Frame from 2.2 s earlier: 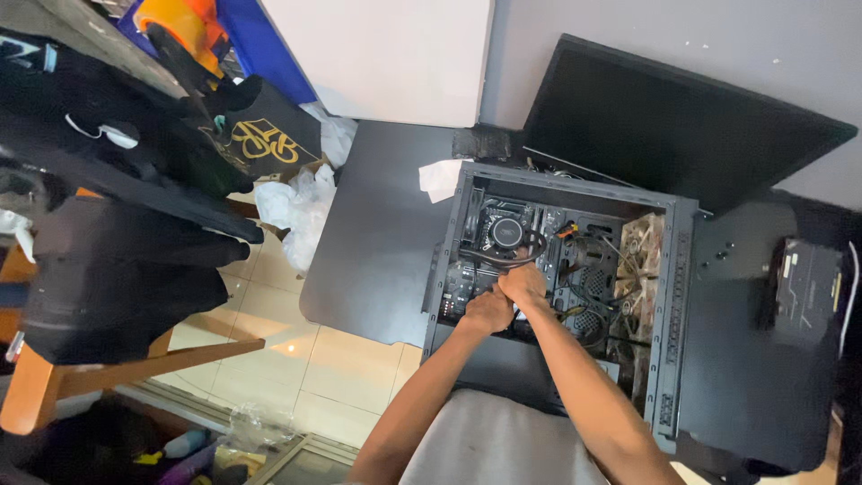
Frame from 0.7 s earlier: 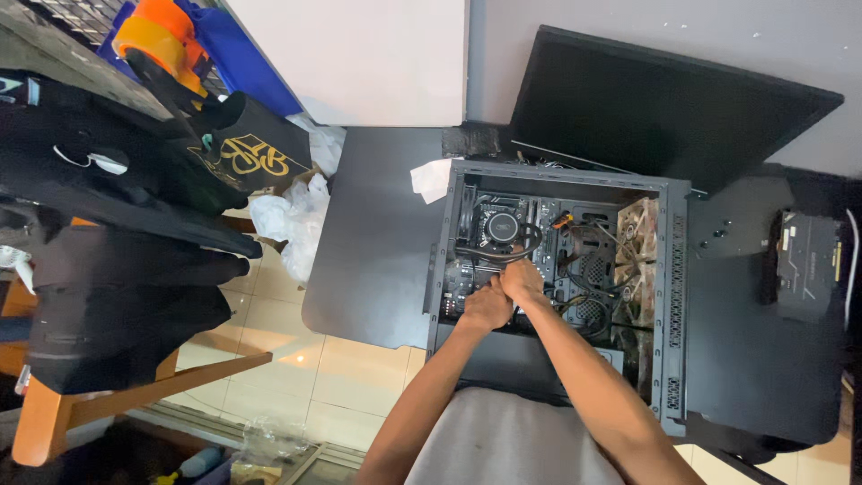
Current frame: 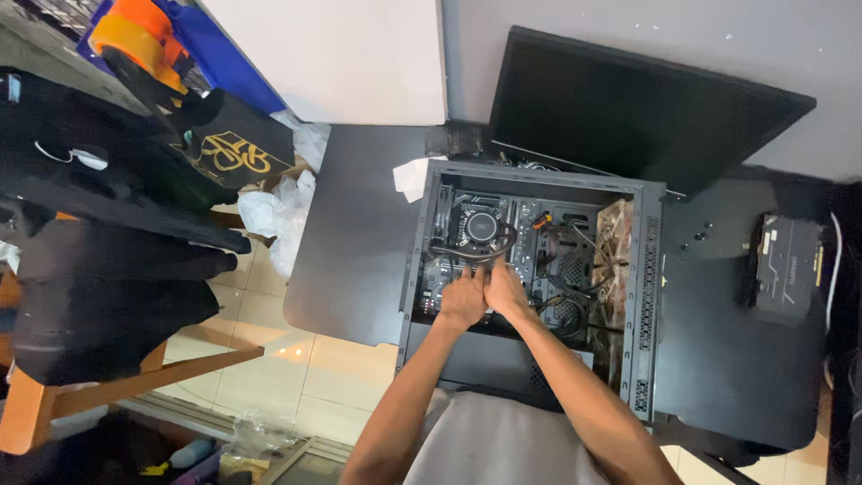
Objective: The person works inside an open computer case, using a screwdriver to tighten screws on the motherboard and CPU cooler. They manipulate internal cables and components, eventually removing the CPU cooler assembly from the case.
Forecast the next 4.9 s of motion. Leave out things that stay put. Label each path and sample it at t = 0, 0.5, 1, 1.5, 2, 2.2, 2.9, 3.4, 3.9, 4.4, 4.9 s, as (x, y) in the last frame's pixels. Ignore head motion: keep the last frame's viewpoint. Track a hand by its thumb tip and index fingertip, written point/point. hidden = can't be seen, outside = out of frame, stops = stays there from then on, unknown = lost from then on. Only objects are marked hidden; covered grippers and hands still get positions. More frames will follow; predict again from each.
left hand: (484, 292)/(482, 273) (485, 258)/(492, 243) (491, 260)/(494, 246) (489, 252)/(494, 243) (493, 250)/(496, 245) (492, 250)/(494, 247) (491, 262)/(492, 246) (490, 255)/(493, 249) stops
right hand: (484, 275)/(491, 263) (522, 283)/(524, 260) (524, 284)/(528, 264) (519, 285)/(521, 266) (522, 283)/(519, 268) (521, 283)/(519, 269) (521, 285)/(518, 271) (523, 284)/(519, 272) (521, 284)/(517, 274) stops

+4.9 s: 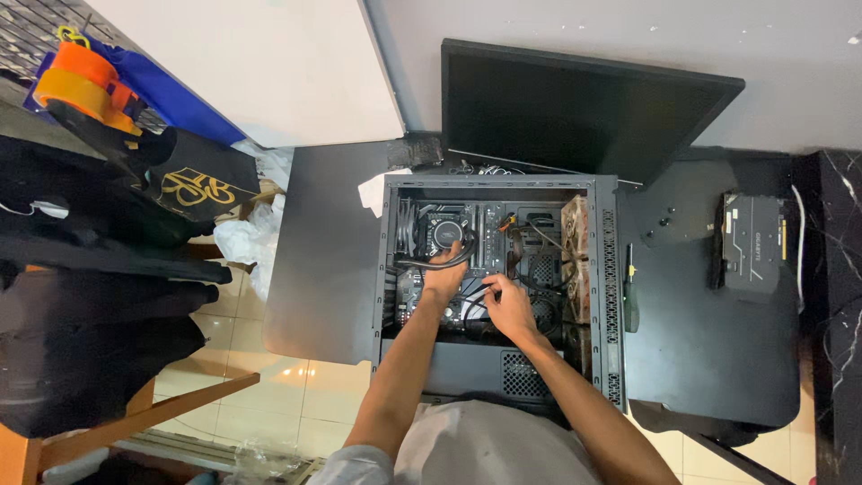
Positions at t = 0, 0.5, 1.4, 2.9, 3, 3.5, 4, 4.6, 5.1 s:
small metal thumb screw: hidden hidden hidden (700, 311) (693, 297) (667, 240) stops
left hand: (455, 263)/(461, 256) (456, 267)/(463, 256) (456, 264)/(461, 254) (665, 319)/(658, 296) (652, 328)/(638, 311) (663, 309)/(644, 292) (645, 275)/(642, 267) (458, 268)/(435, 249) (453, 264)/(434, 241)
right hand: (490, 292)/(483, 286) (490, 291)/(483, 286) (490, 292)/(482, 288) (675, 293)/(678, 290) (671, 289)/(674, 286) (660, 238)/(664, 242) (673, 230)/(676, 224) (490, 225)/(479, 217) (441, 224)/(445, 223)

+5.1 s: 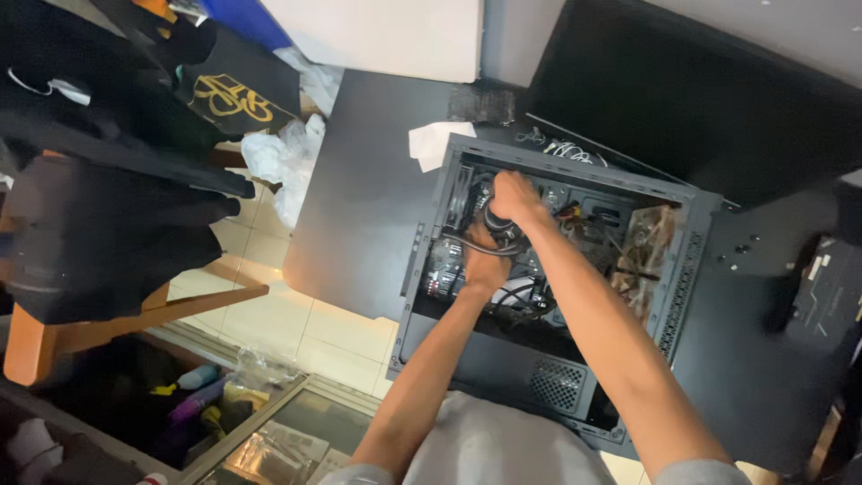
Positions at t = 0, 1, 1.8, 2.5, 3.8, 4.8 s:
right hand: (494, 199)/(499, 198) (501, 188)/(496, 196) (500, 186)/(499, 185) (500, 192)/(512, 182) (498, 199)/(510, 185) (525, 201)/(538, 206)

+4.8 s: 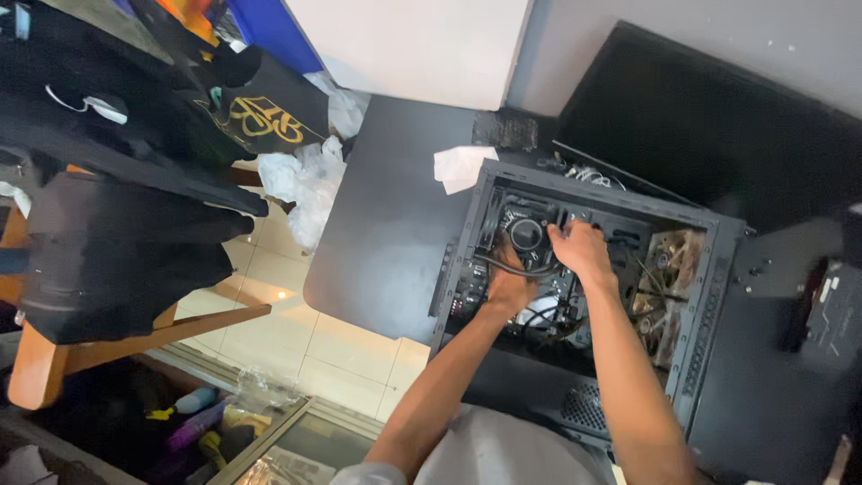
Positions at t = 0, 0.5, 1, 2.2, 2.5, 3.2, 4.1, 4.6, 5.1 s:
CPU cooler pump block with copper base: (525, 234) (527, 235) (526, 248) (542, 252) (481, 254) (470, 256) (477, 261) stops
left hand: (537, 279)/(505, 232) (538, 270)/(510, 239) (556, 266)/(513, 246) (498, 249)/(546, 239) (438, 259)/(501, 244) (430, 255)/(477, 242) (437, 257)/(491, 248) stops
right hand: (556, 225)/(566, 230) (547, 242)/(540, 261) (538, 270)/(540, 283) (606, 238)/(599, 230) (554, 231)/(546, 223) (512, 221)/(512, 223) (519, 223)/(522, 225) (520, 217)/(523, 225) (525, 226)/(525, 219)

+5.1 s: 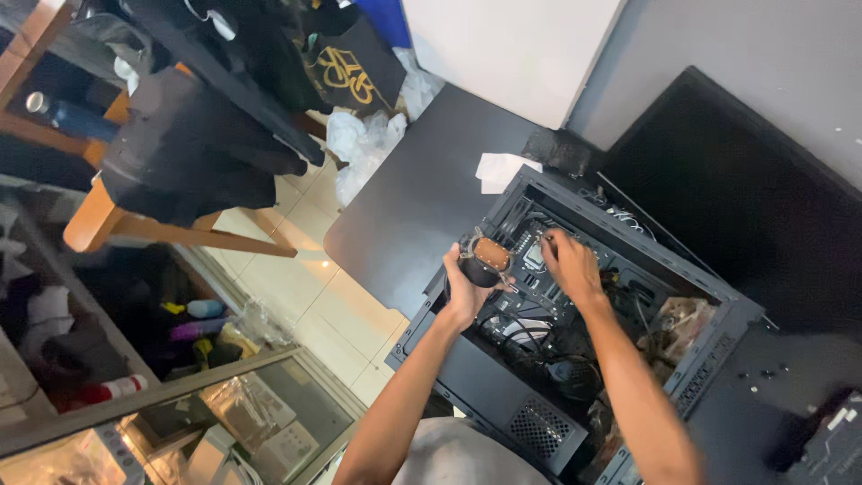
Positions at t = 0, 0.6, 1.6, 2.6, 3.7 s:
CPU cooler pump block with copper base: (486, 260) (593, 307) (621, 325) (508, 220) (526, 201)
left hand: (454, 245)/(501, 253) (576, 285)/(599, 291) (605, 303)/(623, 316) (481, 206)/(519, 212) (524, 192)/(546, 219)
right hand: (544, 244)/(547, 239) (679, 348)/(673, 347) (769, 396)/(765, 405) (515, 231)/(532, 218) (523, 198)/(541, 191)

